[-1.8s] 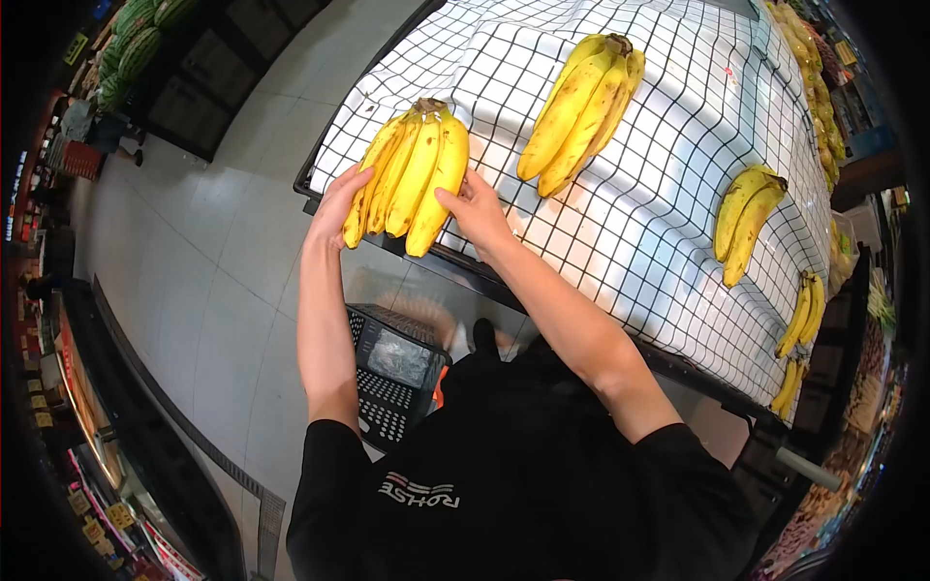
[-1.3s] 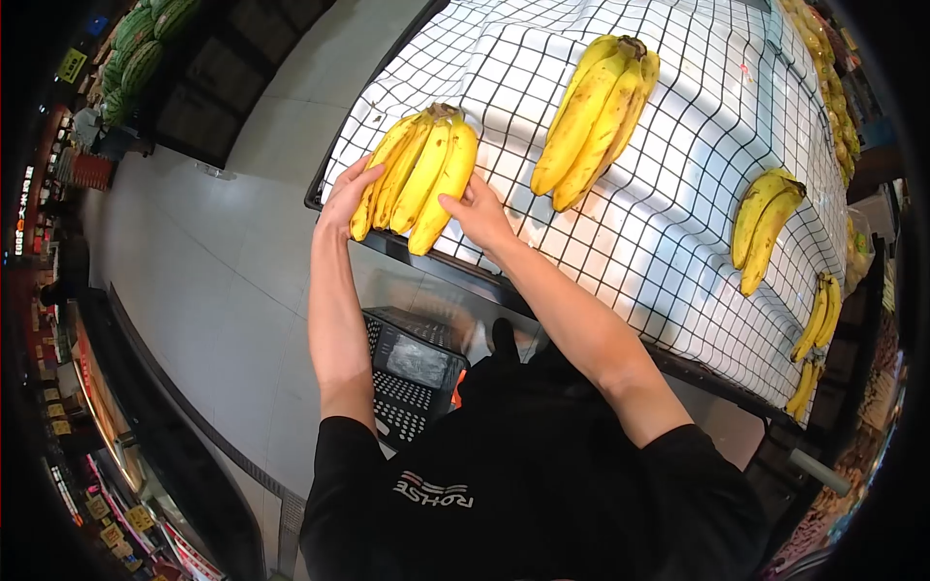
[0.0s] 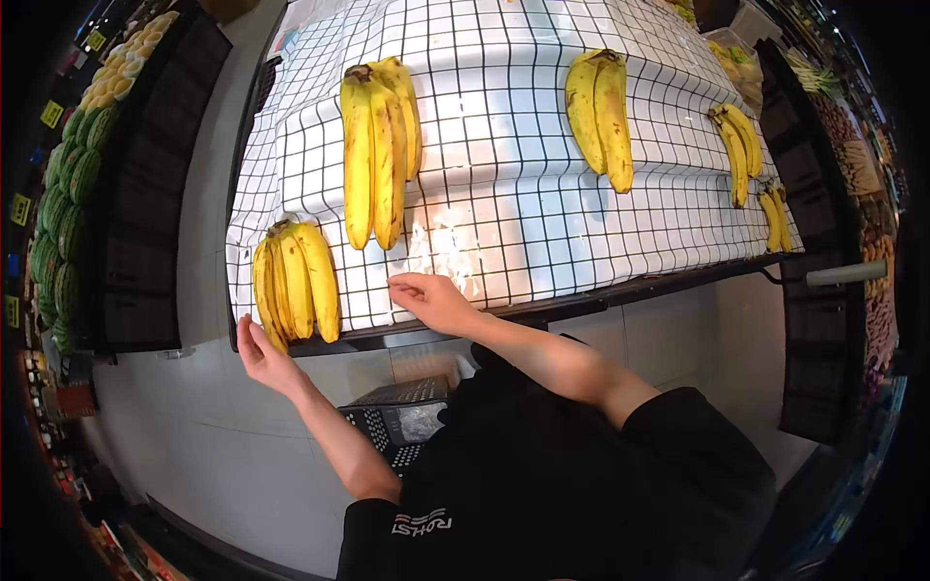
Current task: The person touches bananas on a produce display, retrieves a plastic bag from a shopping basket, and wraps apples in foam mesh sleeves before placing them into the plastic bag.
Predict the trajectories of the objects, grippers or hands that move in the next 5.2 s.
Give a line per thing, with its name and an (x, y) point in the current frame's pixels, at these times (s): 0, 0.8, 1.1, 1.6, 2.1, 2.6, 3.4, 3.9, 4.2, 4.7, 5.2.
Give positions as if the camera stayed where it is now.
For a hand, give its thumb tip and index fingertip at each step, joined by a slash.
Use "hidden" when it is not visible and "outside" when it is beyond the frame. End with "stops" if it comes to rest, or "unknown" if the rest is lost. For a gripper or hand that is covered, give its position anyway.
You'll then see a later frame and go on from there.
spotted yellow-green banana bunch: (600, 116) (600, 116) (600, 116) (601, 115) (625, 128) (594, 189) (509, 241) (519, 243) (537, 241) (513, 241) (513, 241)
black shopping basket with orange handle: (398, 426) (398, 426) (398, 426) (398, 426) (398, 426) (398, 426) (398, 426) (398, 426) (398, 426) (398, 426) (406, 462)
left hand: (252, 325)/(245, 317) (487, 274)/(493, 272) (576, 182)/(550, 166) (613, 147)/(578, 134) (634, 175)/(582, 133) (609, 240)/(562, 198) (507, 278)/(492, 260) (515, 280)/(499, 257) (536, 277)/(525, 260) (482, 322)/(467, 312) (463, 497)/(464, 496)
right hand: (394, 296)/(392, 283) (557, 263)/(549, 264) (652, 147)/(648, 138) (606, 104)/(620, 86) (641, 122)/(636, 89) (598, 173)/(598, 145) (512, 227)/(522, 204) (523, 235)/(548, 207) (544, 230)/(570, 205) (547, 248)/(572, 208) (457, 446)/(435, 435)

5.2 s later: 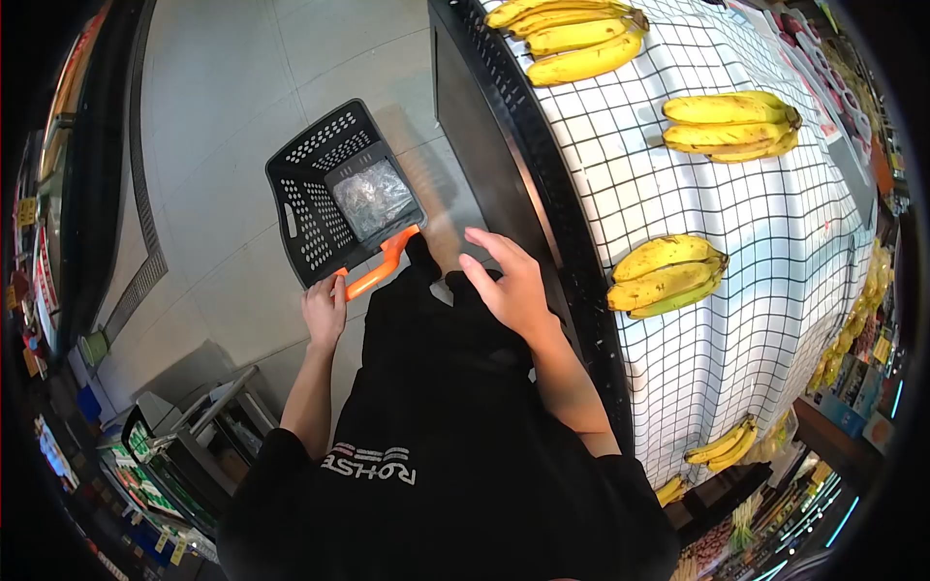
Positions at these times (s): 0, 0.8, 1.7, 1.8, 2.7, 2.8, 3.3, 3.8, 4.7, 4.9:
black shopping basket with orange handle: (346, 196) (308, 160) (330, 47) (333, 42) outside outside outside outside outside outside
left hand: (341, 279)/(339, 279) (289, 235)/(289, 237) (272, 75)/(271, 82) (274, 68)/(273, 75) outside outside outside outside outside outside
right hand: (465, 261)/(473, 230) (329, 242)/(332, 229) (289, 106)/(299, 103) (289, 98)/(298, 95) outside outside outside outside outside outside

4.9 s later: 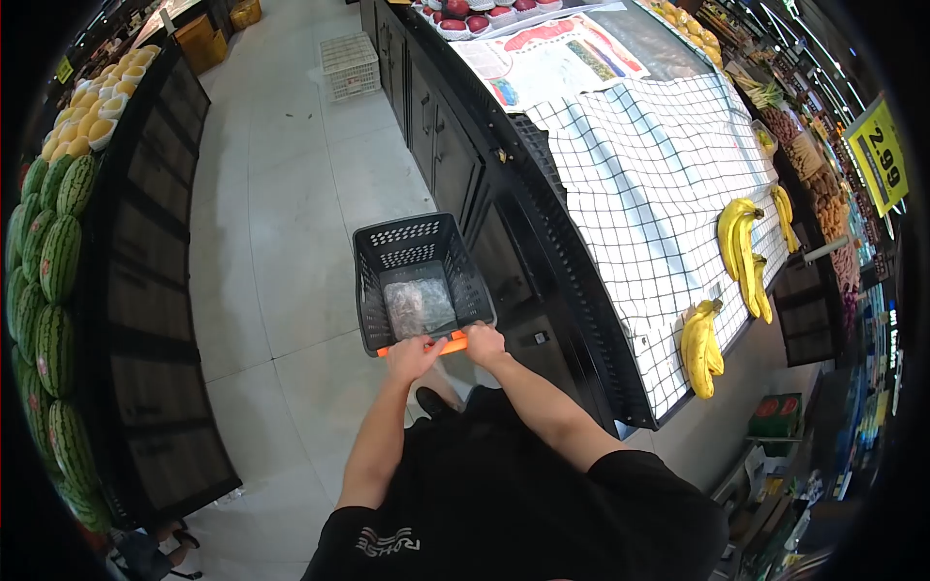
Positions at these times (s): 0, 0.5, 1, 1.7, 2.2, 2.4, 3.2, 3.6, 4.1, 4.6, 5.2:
black shopping basket with orange handle: (421, 283) (411, 248) (410, 198) (402, 159) (377, 134) (375, 130) (386, 106) (385, 103) (370, 99) (370, 112) (382, 139)
left hand: (442, 342)/(429, 345) (434, 299)/(418, 308) (414, 241)/(405, 256) (410, 186)/(400, 203) (390, 163)/(390, 158) (385, 157)/(388, 154) (390, 130)/(388, 132) (389, 128)/(386, 131) (349, 129)/(353, 134) (303, 140)/(302, 147) (323, 145)/(324, 152)
right hand: (469, 338)/(465, 333) (459, 300)/(451, 295) (444, 253)/(437, 247) (434, 200)/(429, 196) (422, 161)/(425, 146) (420, 154)/(423, 143) (421, 128)/(419, 116) (418, 126)/(429, 105) (403, 109)/(389, 116) (398, 126)/(394, 132) (419, 161)/(415, 169)

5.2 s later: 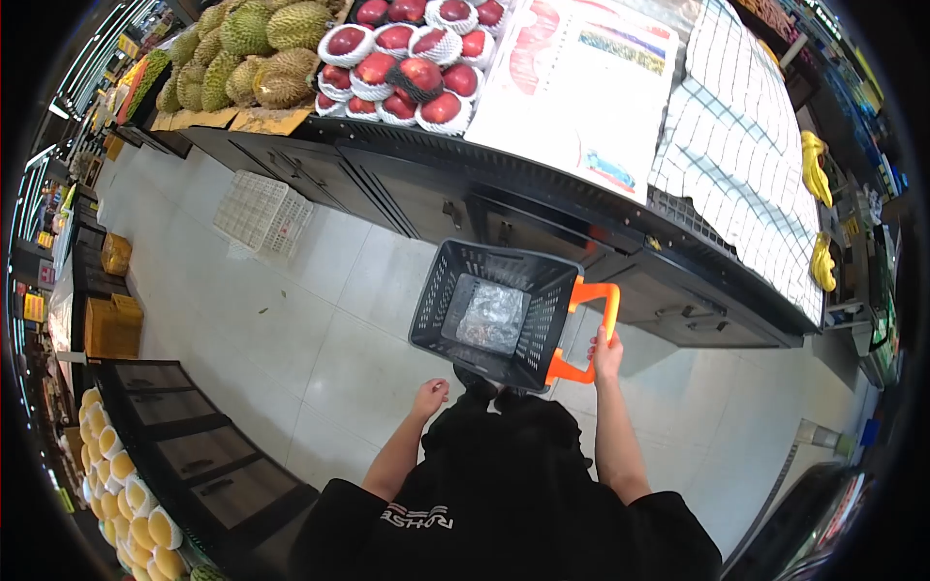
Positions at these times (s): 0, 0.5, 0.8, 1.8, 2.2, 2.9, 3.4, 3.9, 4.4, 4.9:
black shopping basket with orange handle: (496, 315) (528, 317) (526, 317) (523, 315) (516, 311) (510, 308) (514, 312) (515, 313) (511, 312) (524, 315)
clear plastic bag: (491, 315) (491, 315) (491, 315) (491, 315) (491, 315) (491, 315) (491, 315) (527, 316) (530, 322) (496, 330)
left hand: (447, 382)/(447, 382) (458, 404)/(456, 403) (466, 392)/(465, 391) (441, 336)/(437, 326) (449, 331)/(448, 319) (447, 336)/(446, 326) (449, 334)/(447, 323) stops
right hand: (601, 324)/(597, 330) (628, 335)/(622, 340) (625, 333)/(623, 339) (501, 352)/(504, 350) (491, 337)/(490, 325) (487, 326)/(488, 319) (497, 327)/(498, 327) (501, 313)/(516, 300) (502, 318)/(502, 320) (507, 322)/(506, 324)

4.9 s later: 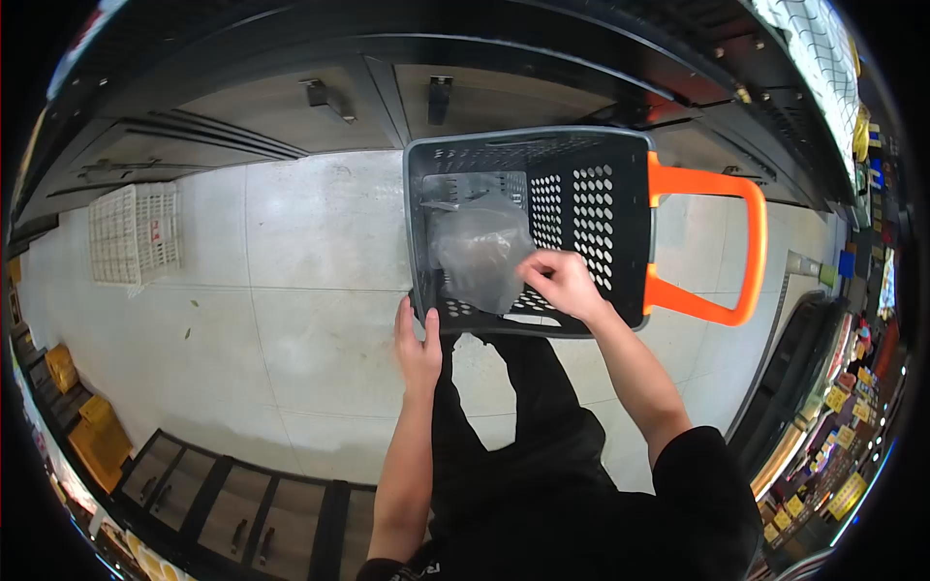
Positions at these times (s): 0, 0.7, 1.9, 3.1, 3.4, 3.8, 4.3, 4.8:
black shopping basket with orange handle: (529, 229) (560, 222) stops
clear plastic bag: (480, 254) (690, 386) (389, 555) (162, 529) (88, 414) hidden hidden hidden
left hand: (434, 315)/(405, 299) (603, 386)/(600, 386) outside/(306, 579) (145, 561)/(165, 571) (82, 475)/(101, 492) unknown
right hand: (525, 270)/(523, 271) (818, 405)/(805, 423) outside/(415, 567) (175, 560)/(175, 545) (43, 380)/(60, 368) unknown

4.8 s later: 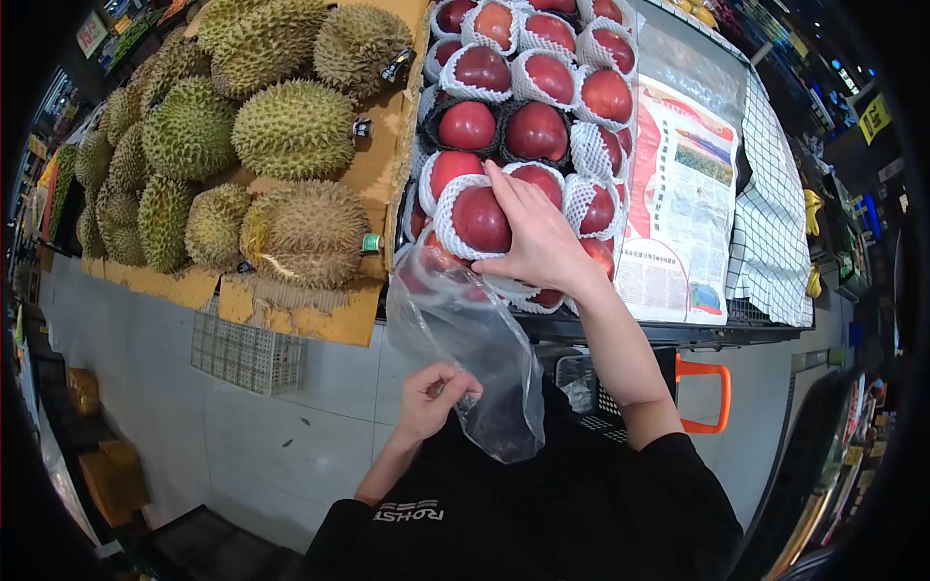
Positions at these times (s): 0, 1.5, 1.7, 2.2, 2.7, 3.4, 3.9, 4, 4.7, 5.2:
clear plastic bag: (468, 346) (579, 320) (589, 343) (534, 412) (573, 419) (574, 443) (634, 460) (650, 460) (715, 387) (711, 284)
red apple in white foam sleeve: (480, 218) (573, 365) (557, 376) (511, 395) (588, 384) (582, 430) (639, 382) (652, 388) (686, 316) (660, 251)
left hand: (461, 378)/(465, 387) (599, 379)/(576, 401) (646, 404)/(628, 415) (663, 455)/(649, 462) (600, 521)/(583, 530) (528, 429)/(471, 362) (574, 496)/(571, 477) (582, 495)/(570, 491) (669, 433)/(662, 431) (714, 340)/(710, 331)
right hand: (483, 262)/(495, 158) (593, 384)/(570, 336) (576, 399)/(560, 355) (534, 402)/(512, 372) (598, 402)/(593, 372) (635, 439)/(584, 410) (658, 403)/(648, 378) (660, 411)/(667, 384) (679, 330)/(696, 294) (666, 265)/(664, 229)

